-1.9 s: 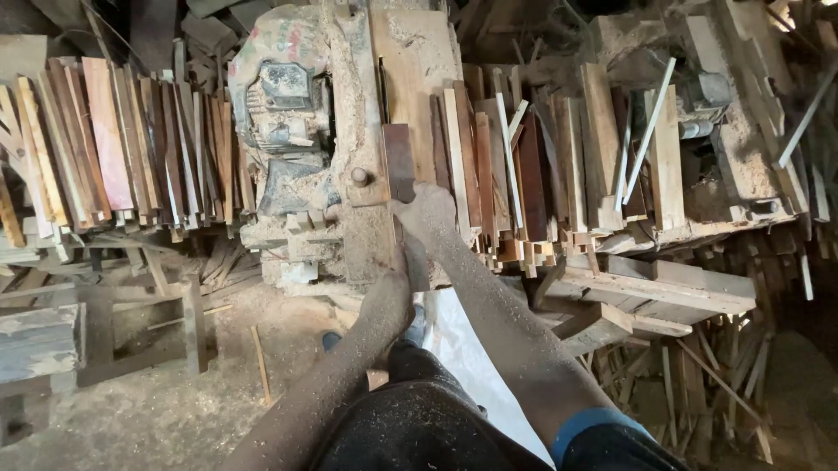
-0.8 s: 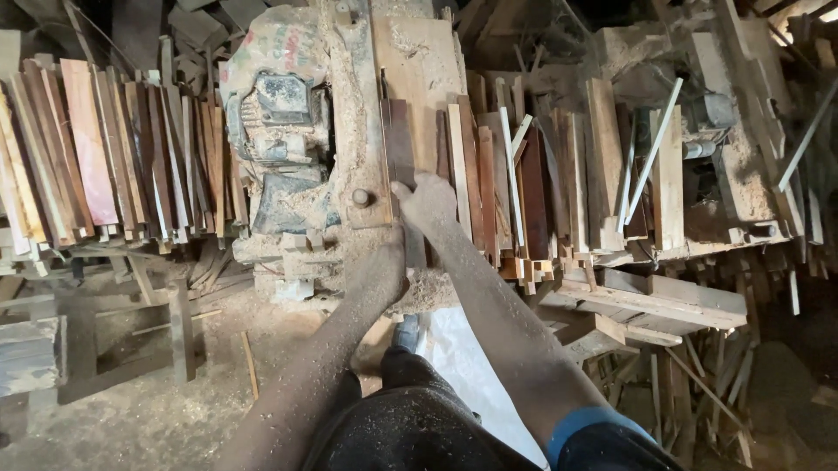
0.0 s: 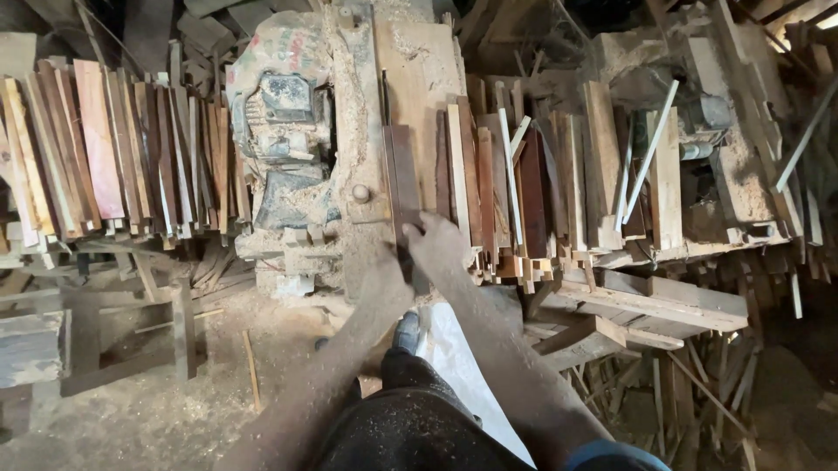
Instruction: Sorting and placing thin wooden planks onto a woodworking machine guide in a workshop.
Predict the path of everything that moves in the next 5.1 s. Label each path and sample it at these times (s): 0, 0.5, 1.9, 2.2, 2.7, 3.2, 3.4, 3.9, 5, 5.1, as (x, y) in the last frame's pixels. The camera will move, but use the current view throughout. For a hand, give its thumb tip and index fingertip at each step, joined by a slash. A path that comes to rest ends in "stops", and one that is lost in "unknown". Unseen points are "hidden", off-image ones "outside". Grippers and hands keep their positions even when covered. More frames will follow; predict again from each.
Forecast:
dark brown wooden plank: (405, 203) (460, 209) (496, 177) (528, 175) hidden hidden hidden hidden hidden hidden
thin pale wooden strip: hidden (428, 181) (446, 169) (445, 167) (439, 162) (420, 169) (424, 180) (407, 218) (389, 186) (388, 181)
left hand: (411, 285)/(395, 254) (440, 255)/(429, 241) (474, 247)/(467, 230) (473, 242)/(468, 229) (447, 236)/(419, 209) (419, 224)/(412, 224) (433, 235)/(426, 229) (418, 287)/(412, 281) (393, 293)/(395, 247) (394, 289)/(395, 242)
right hand: (399, 229)/(414, 221) (473, 225)/(456, 224) (486, 217)/(487, 224) (514, 219)/(528, 206) (462, 206)/(474, 197) (463, 209)/(477, 194) (450, 205)/(452, 201) (404, 233)/(406, 236) (392, 205)/(390, 206) (396, 226)/(396, 223)

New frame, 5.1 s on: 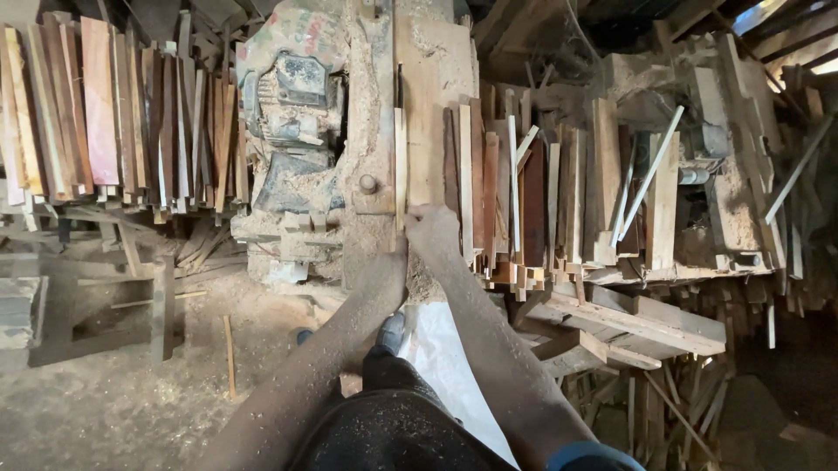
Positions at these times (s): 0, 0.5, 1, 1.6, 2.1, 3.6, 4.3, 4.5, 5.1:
thin pale wooden strip: (399, 174) (398, 150) (399, 133) (421, 230) (402, 223) (397, 144) (398, 214) (410, 219) (455, 183)
left hand: (394, 282)/(400, 235) (395, 253)/(400, 207) (397, 226)/(397, 195) (404, 246)/(411, 279) (408, 302)/(398, 286) (392, 234)/(396, 195) (404, 315)/(399, 284) (416, 304)/(402, 298) (462, 272)/(449, 265)
right hand: (402, 220)/(401, 218) (393, 198)/(395, 193) (397, 177)/(397, 176) (413, 225)/(409, 213) (392, 226)/(395, 221) (400, 192)/(399, 190) (399, 275)/(404, 276) (413, 280)/(416, 273) (466, 226)/(479, 219)

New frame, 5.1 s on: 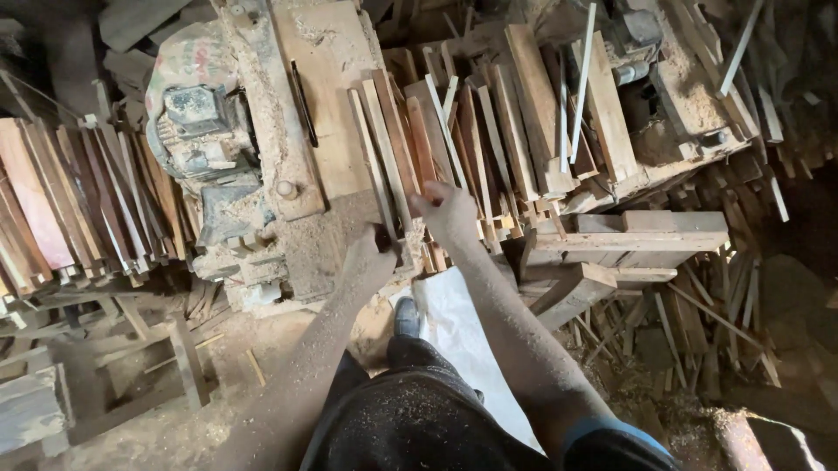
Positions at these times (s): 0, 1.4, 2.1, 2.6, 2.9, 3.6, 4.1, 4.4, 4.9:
reddish wooden plank: (422, 147) (422, 147) (422, 147) (422, 147) (422, 147) (432, 153) (475, 125) (467, 140) (467, 140)
orange-brown wooden plank: (399, 140) hidden hidden hidden hidden hidden hidden (433, 152) (435, 145)
left hand: (407, 247)/(396, 244) (391, 241)/(384, 235) (391, 227)/(382, 220) (400, 221)/(388, 222) (397, 227)/(391, 233) (399, 225)/(394, 227) (400, 227)/(392, 227) (406, 225)/(399, 229) (411, 219)/(404, 222)
right hand: (404, 201)/(417, 189) (426, 195)/(428, 188) (405, 192)/(405, 190) (406, 207)/(407, 222) (438, 212)/(446, 210) (450, 197)/(451, 195) (468, 172)/(484, 169) (431, 213)/(434, 210) (451, 197)/(444, 195)

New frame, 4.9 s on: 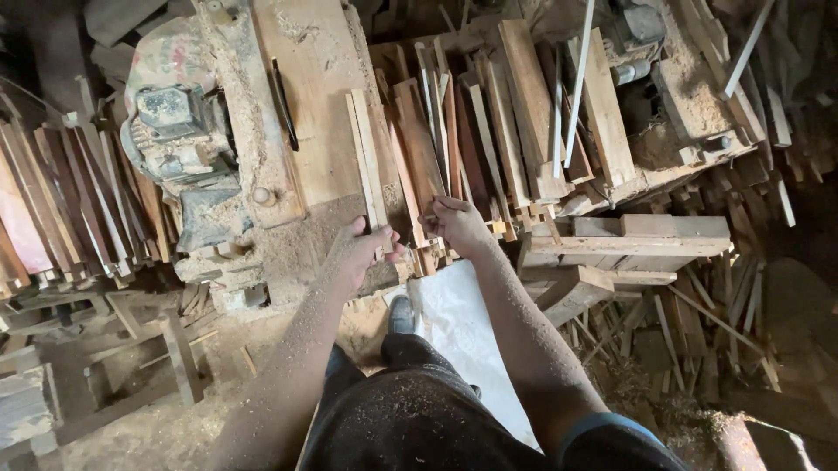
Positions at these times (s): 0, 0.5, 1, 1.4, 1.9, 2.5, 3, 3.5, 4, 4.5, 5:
thin pale wooden strip: (361, 164) (338, 135) (53, 185) outside outside hidden hidden hidden hidden hidden hidden
pale square wooden strip: (372, 160) (348, 135) (64, 177) outside outside hidden hidden hidden hidden hidden hidden
orange-brown wooden plank: (419, 148) (361, 123) (76, 162) outside outside hidden hidden hidden hidden hidden hidden
wide pale wooden plank: hidden hidden hidden hidden hidden hidden (509, 131) (509, 131) (501, 130) (508, 124) (465, 174)
left hand: (389, 228)/(383, 231) (368, 230)/(363, 219) (134, 264)/(135, 248) (1, 276)/(10, 272) (19, 259)/outside (186, 218)/(193, 200) (426, 202)/(416, 185) (450, 204)/(437, 195) (487, 192)/(473, 187) (490, 196)/(475, 195) (426, 167)/(430, 148)
right hand: (434, 203)/(428, 201) (381, 224)/(371, 215) (181, 251)/(169, 241) (48, 268)/(45, 262) (52, 264)/(54, 246) (214, 229)/(194, 199) (420, 195)/(422, 184) (485, 175)/(485, 186) (515, 187)/(501, 192) (517, 190)/(501, 200) (472, 182)/(438, 188)

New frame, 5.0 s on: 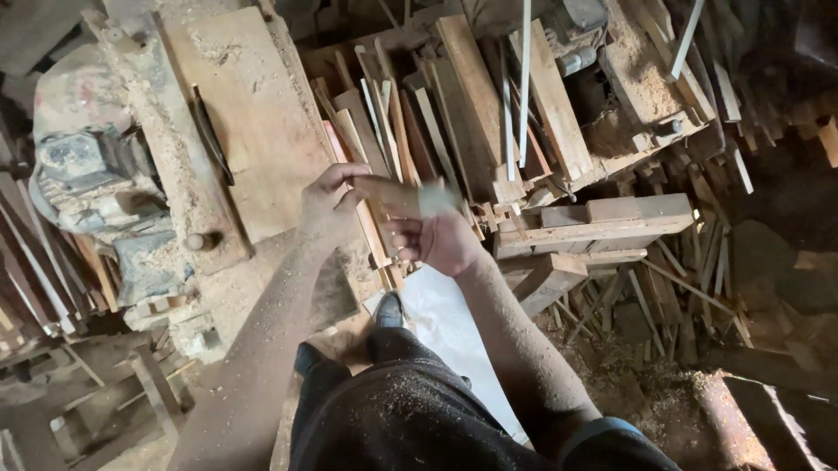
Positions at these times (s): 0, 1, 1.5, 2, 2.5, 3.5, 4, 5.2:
wide pale wooden plank: (406, 198) (247, 259) (229, 250) (219, 222) (204, 200) (247, 257) (196, 193) (235, 232)
left hand: (368, 191)/(367, 173) (306, 323)/(305, 329) (289, 360)/(259, 301) (273, 328)/(255, 274) (256, 294)/(238, 247) (285, 323)/(297, 327) (244, 288)/(227, 260) (283, 335)/(262, 280)
right hand: (418, 201)/(384, 210) (254, 252)/(266, 236) (250, 233)/(258, 218) (244, 232)/(257, 217) (249, 232)/(257, 224) (304, 282)/(309, 295) (225, 223)/(232, 232) (249, 222)/(261, 211)

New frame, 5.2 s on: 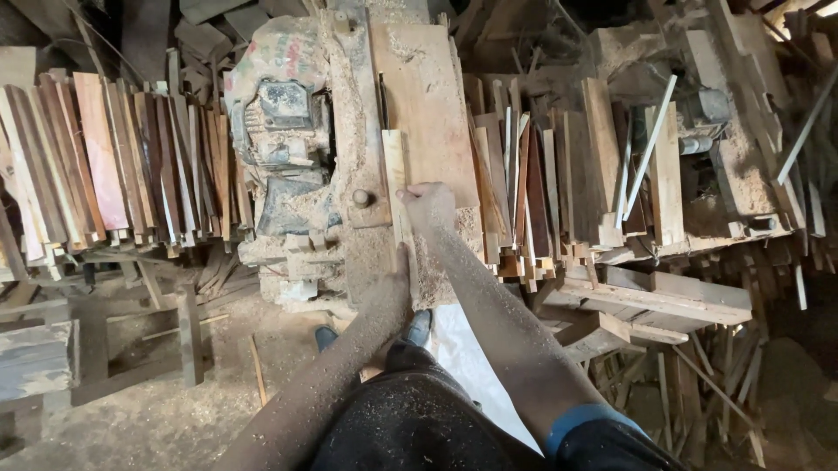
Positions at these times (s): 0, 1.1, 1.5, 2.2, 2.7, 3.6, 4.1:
wide pale wooden plank: (398, 199) (391, 137) (393, 142) (440, 217) (496, 173) hidden hidden
thin whitish wooden strip: hidden hidden hidden (423, 209) (467, 186) (270, 158) (104, 177)
left hand: (406, 300)/(400, 247) (396, 223)/(396, 186) (400, 228)/(396, 198) (437, 273)/(429, 270) (468, 251)/(464, 240) (298, 251)/(295, 239) (135, 252)/(134, 250)
right hand: (392, 196)/(400, 190) (390, 177)/(394, 177) (395, 181)/(401, 183) (449, 242)/(441, 243) (494, 202)/(489, 202) (283, 212)/(290, 201) (122, 203)/(125, 206)

